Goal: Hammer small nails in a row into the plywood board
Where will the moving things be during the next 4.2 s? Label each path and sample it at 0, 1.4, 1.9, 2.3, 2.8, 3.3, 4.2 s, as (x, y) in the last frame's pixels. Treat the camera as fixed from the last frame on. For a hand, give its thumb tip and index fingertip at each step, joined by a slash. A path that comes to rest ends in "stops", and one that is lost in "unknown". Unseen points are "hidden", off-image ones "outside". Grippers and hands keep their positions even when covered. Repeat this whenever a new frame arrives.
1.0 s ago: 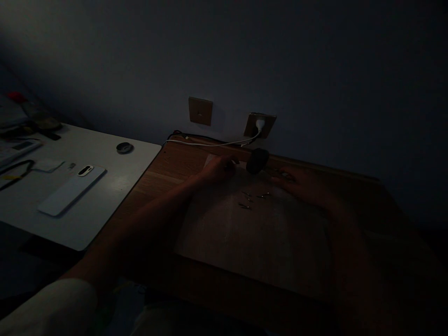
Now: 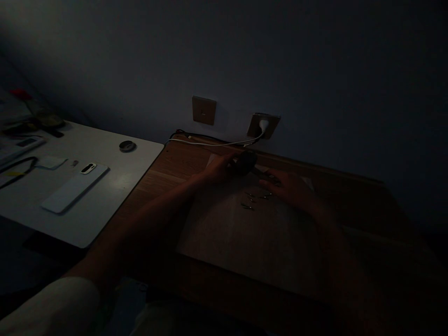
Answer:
black-headed mallet with pale handle: (260, 174) (278, 174) (277, 175) (278, 172) (269, 173) (269, 173) (280, 176)
small metal nail: (249, 195) hidden (244, 169) (245, 168) (243, 165) (243, 165) hidden
left hand: (235, 172)/(241, 156) (244, 175)/(251, 175) (238, 173)/(246, 172) (241, 173)/(247, 172) (241, 175)/(247, 164) (242, 174)/(248, 162) (245, 180)/(247, 179)
right hand: (260, 181)/(258, 178) (277, 182)/(276, 181) (277, 182)/(277, 179) (277, 178)/(276, 178) (270, 180)/(269, 175) (270, 181)/(269, 178) (281, 183)/(279, 180)

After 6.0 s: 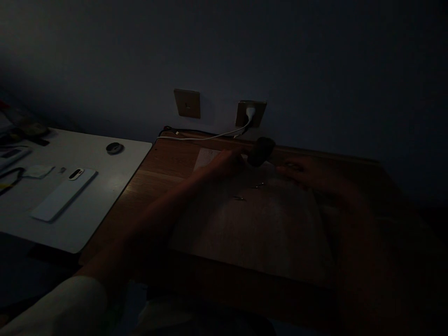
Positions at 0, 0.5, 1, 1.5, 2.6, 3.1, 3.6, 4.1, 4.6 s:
black-headed mallet with pale handle: (277, 162) (268, 163) (268, 163) (282, 160) (285, 162) (287, 161) (291, 161) (289, 161) (285, 163)
small metal nail: (261, 184) (261, 184) (261, 184) hidden (255, 162) (251, 162) (255, 164) (252, 162) (253, 159)
left hand: (241, 168)/(249, 155) (242, 166)/(248, 148) (241, 166)/(249, 151) (247, 180)/(251, 176) (250, 167)/(255, 167) (247, 166)/(250, 166) (249, 167)/(253, 167) (247, 167)/(250, 167) (249, 167)/(257, 157)
right hand: (273, 168)/(276, 173) (266, 171)/(269, 172) (267, 171)/(269, 173) (278, 168)/(283, 171) (282, 169)/(287, 170) (284, 168)/(289, 172) (287, 168)/(290, 171) (285, 169)/(288, 171) (282, 169)/(285, 171)

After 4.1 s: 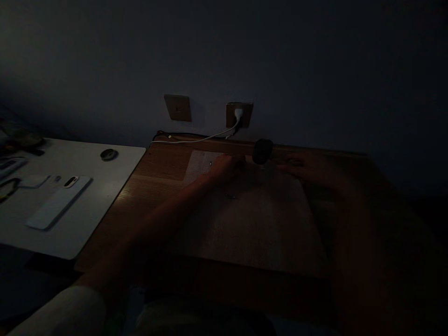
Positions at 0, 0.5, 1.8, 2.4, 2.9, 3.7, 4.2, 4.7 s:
left hand: (240, 167)/(242, 166) (241, 167)/(248, 156) (248, 172)/(247, 164) (252, 167)/(257, 168) (248, 166)/(252, 167) (250, 168)/(253, 169) (250, 168)/(256, 155) (253, 168)/(255, 152)
right hand: (274, 166)/(278, 168) (271, 167)/(276, 169) (279, 170)/(282, 170) (281, 168)/(286, 170) (281, 168)/(285, 169) (281, 168)/(286, 170) (284, 170)/(289, 174) (278, 173)/(283, 176)

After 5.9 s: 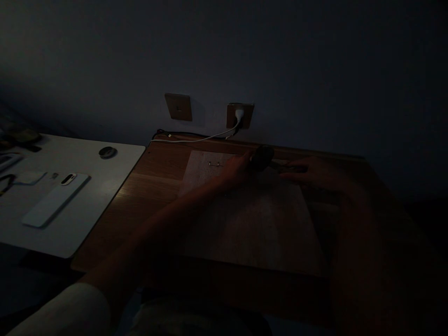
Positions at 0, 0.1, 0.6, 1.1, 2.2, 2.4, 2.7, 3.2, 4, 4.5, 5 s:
black-headed mallet with pale handle: (278, 166) (279, 166) (292, 167) (291, 176) (293, 176) (293, 176) (294, 179) (294, 174) (290, 175) (302, 183) (303, 184)
small metal nail: (250, 161) (251, 160) (242, 167) stops
small metal nail: hidden hidden hidden (233, 177) (269, 162) (269, 163) (265, 164) (263, 162) (263, 160) (263, 169) (263, 169)
left hand: (251, 170)/(253, 152) (251, 169)/(254, 153) (224, 199)/(227, 195) (227, 187)/(230, 188) (261, 168)/(268, 169) (260, 169)/(266, 170) (258, 168)/(264, 166) (259, 169)/(267, 160) (262, 170)/(269, 158) (232, 204)/(238, 201) (251, 191)/(256, 194)
right hand: (278, 175)/(280, 177) (277, 175)/(280, 177) (289, 175)/(292, 177) (282, 178)/(285, 182) (285, 176)/(285, 181) (286, 176)/(285, 182) (286, 179)/(287, 183) (285, 176)/(288, 185) (281, 179)/(283, 184) (294, 185)/(296, 191) (295, 185)/(295, 191)

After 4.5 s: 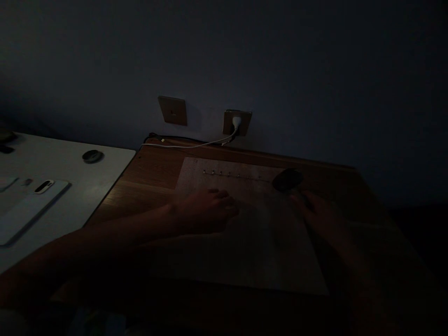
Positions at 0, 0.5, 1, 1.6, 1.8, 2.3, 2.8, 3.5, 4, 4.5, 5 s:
black-headed mallet with pale handle: (298, 193) (299, 194) (300, 195) (300, 195) (302, 191) (297, 188) (295, 188) (288, 233) (256, 224) stops
plywood board: (234, 218) (234, 218) (234, 218) (234, 218) (234, 218) (234, 218) (234, 218) (234, 218) (230, 217) (268, 224) (354, 240)
small metal nail: hidden (251, 192) (272, 175) (273, 177) (272, 173) (269, 171) (269, 171) hidden hidden hidden hidden
left hand: (228, 216)/(234, 212) (247, 202)/(253, 205) (265, 177)/(270, 179) (266, 180)/(270, 180) (264, 180)/(272, 172) (266, 180)/(273, 171) (268, 181)/(274, 171) (246, 193)/(255, 189) (163, 214)/(173, 202) (208, 246)/(219, 232) (286, 264)/(301, 246)
right hand: (290, 196)/(292, 201) (292, 196)/(291, 201) (294, 197)/(292, 202) (294, 196)/(293, 201) (295, 192)/(293, 198) (290, 190)/(290, 194) (288, 191)/(290, 194) (280, 216)/(280, 212) (257, 221)/(257, 219) (327, 252)/(323, 245) unknown

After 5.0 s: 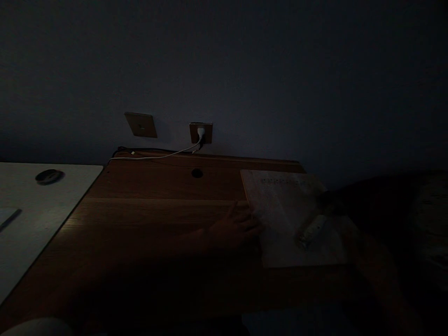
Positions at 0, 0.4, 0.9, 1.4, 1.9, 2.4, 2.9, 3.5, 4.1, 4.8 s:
plywood board: (298, 216) (278, 213) (208, 218) (202, 220) stops
left hand: (254, 247)/(264, 229) (235, 240)/(247, 225) (140, 240)/(160, 226) (174, 173)/(178, 169) (170, 179)/(177, 180) (173, 176)/(176, 180) (176, 170)/(182, 173) (182, 175)/(185, 181) (184, 174)/(186, 180) (186, 178)/(193, 184)

